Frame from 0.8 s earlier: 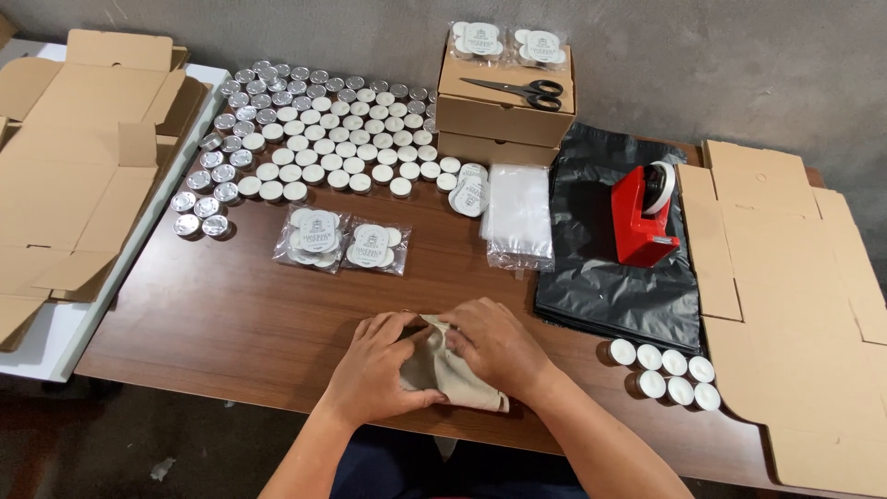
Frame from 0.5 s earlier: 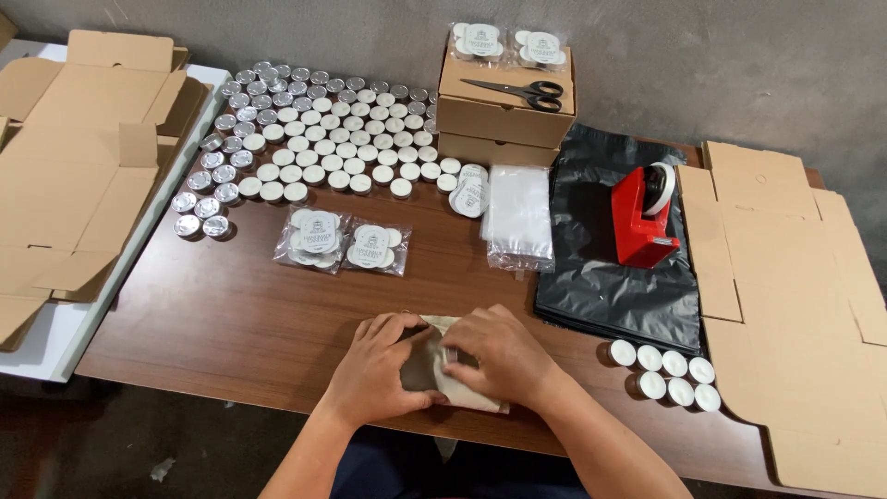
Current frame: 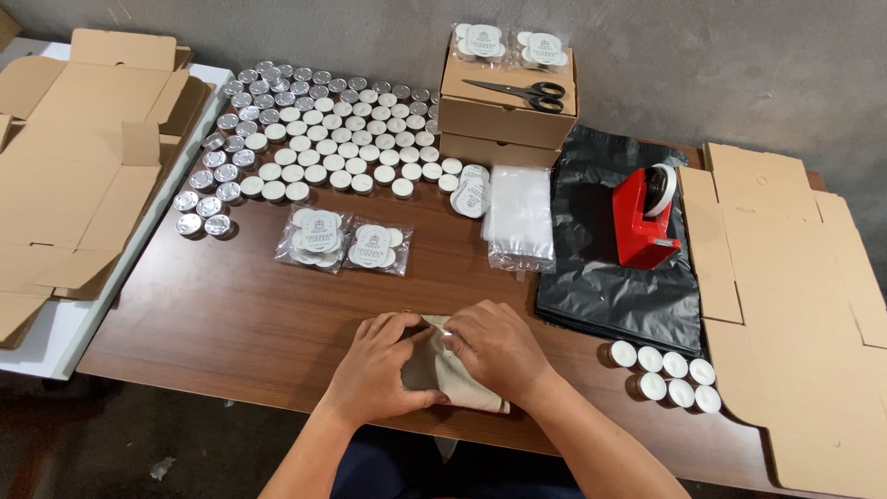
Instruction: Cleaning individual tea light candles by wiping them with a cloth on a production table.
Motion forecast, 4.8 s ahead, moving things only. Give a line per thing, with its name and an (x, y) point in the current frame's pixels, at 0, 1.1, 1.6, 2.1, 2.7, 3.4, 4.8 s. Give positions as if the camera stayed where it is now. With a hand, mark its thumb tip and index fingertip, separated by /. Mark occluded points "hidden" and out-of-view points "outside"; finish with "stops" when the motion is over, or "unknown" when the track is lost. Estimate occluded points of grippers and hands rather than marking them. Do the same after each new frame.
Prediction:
white tea light candle in a metal cup: (448, 335) (441, 348) (443, 351) (444, 365) (458, 337) (445, 359) (454, 329)
right hand: (444, 339)/(450, 333) (443, 367)/(433, 336) (446, 370)/(435, 342) (443, 380)/(430, 358) (455, 352)/(444, 326) (439, 371)/(430, 348) (449, 343)/(444, 317)

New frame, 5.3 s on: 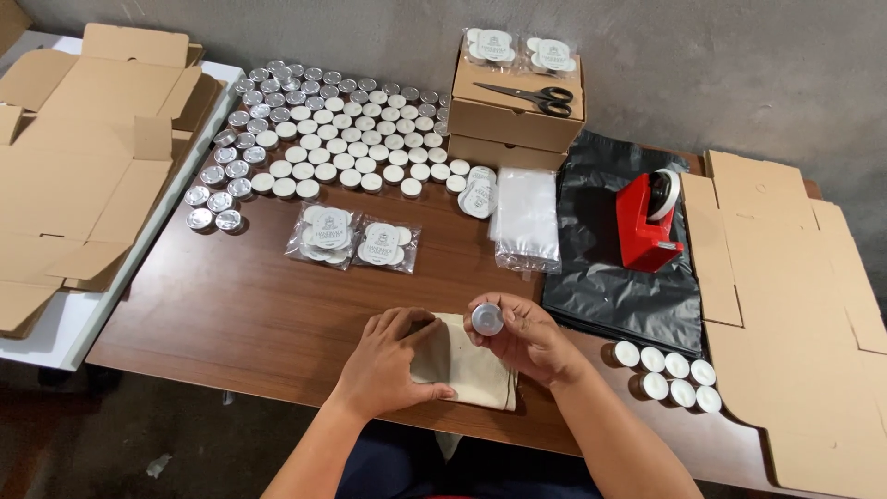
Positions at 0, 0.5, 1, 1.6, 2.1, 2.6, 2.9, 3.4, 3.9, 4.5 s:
white tea light candle in a metal cup: (486, 319) (464, 329) (454, 336) (453, 336) (455, 345) (454, 338) (450, 355) (448, 360) (448, 345) (455, 346)
left hand: (455, 396)/(442, 328) (456, 394)/(447, 325) (452, 397)/(441, 332) (451, 397)/(436, 342) (452, 398)/(431, 348) (453, 396)/(437, 340) (446, 393)/(435, 344) (449, 395)/(438, 343) (452, 397)/(431, 348) (453, 398)/(440, 343)
right hand: (504, 314)/(473, 311) (470, 343)/(454, 312) (452, 348)/(446, 329) (452, 349)/(446, 326) (452, 358)/(447, 339) (450, 356)/(446, 327) (447, 369)/(444, 347) (447, 375)/(443, 353) (451, 364)/(448, 339) (451, 363)/(449, 340)

